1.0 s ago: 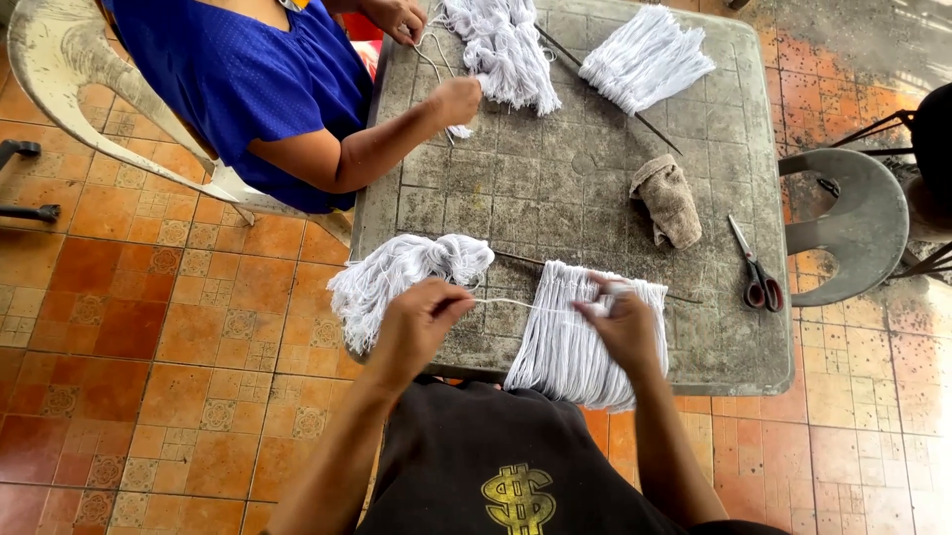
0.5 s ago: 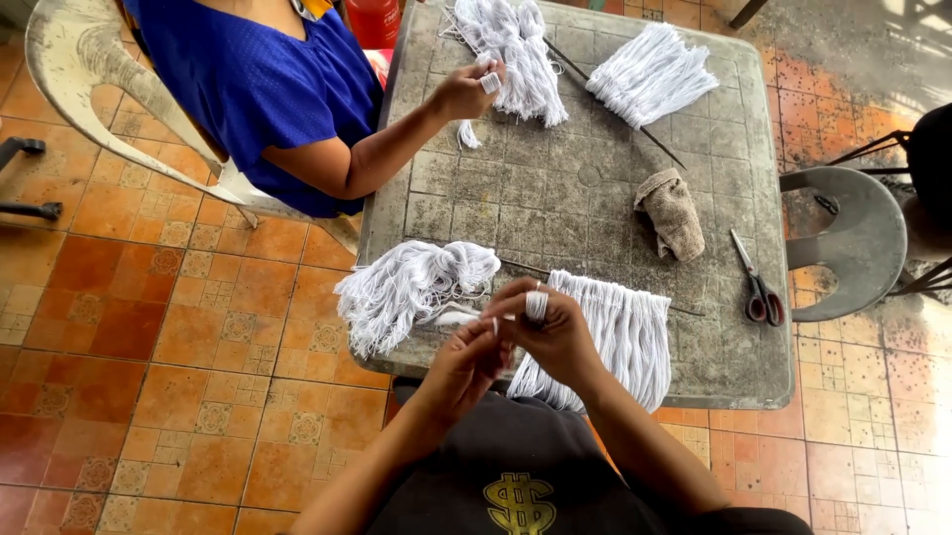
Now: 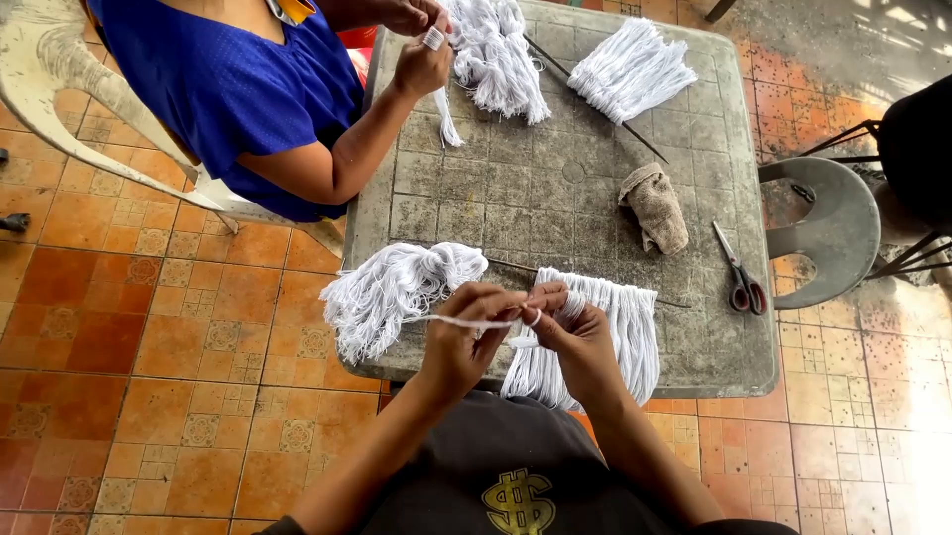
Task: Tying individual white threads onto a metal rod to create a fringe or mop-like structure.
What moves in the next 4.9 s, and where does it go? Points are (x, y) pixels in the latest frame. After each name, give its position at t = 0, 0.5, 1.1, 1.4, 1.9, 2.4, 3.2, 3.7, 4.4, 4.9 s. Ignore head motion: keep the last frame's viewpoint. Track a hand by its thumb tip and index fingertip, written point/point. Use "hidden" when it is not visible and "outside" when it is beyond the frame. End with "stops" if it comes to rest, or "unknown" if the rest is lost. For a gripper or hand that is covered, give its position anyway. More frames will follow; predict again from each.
small bundle of white threads: (562, 306) (561, 305) (553, 303) (553, 308) (558, 301) (571, 307) (549, 309) (542, 318) (546, 318) (512, 310)
left hand: (515, 312)/(522, 305) (515, 299)/(510, 302) (510, 300)/(510, 304) (495, 292)/(496, 298) (513, 295)/(511, 301) (509, 301)/(510, 307) (552, 317)/(545, 309) (543, 311)/(544, 291) (564, 335)/(539, 288) (469, 334)/(461, 339)
right hand: (520, 312)/(524, 315) (522, 312)/(526, 312) (530, 305)/(524, 313) (526, 309)/(518, 318) (512, 317)/(511, 312) (520, 313)/(521, 308) (560, 296)/(542, 311) (552, 294)/(530, 306) (519, 323)/(517, 323) (568, 283)/(563, 287)

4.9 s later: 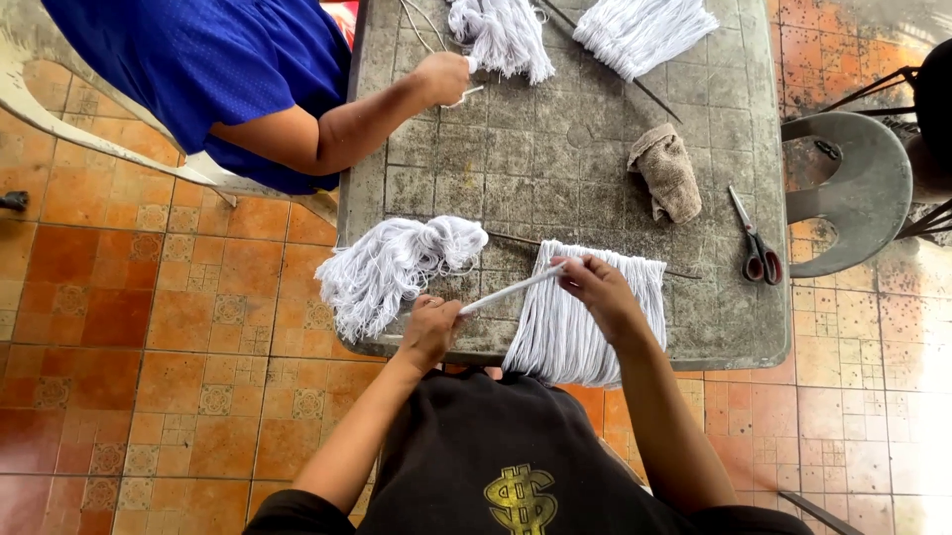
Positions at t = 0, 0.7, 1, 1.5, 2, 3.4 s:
small bundle of white threads: (510, 290) (516, 264) (505, 269) (497, 269) (505, 268) (539, 273)
left hand: (467, 315)/(458, 319) (523, 270)/(513, 264) (503, 255)/(498, 255) (475, 240)/(470, 238) (489, 240)/(487, 237) (549, 280)/(555, 258)
right hand: (567, 263)/(563, 267) (531, 254)/(515, 262) (533, 243)/(531, 239) (562, 258)/(565, 249) (568, 257)/(572, 249) (538, 250)/(541, 244)

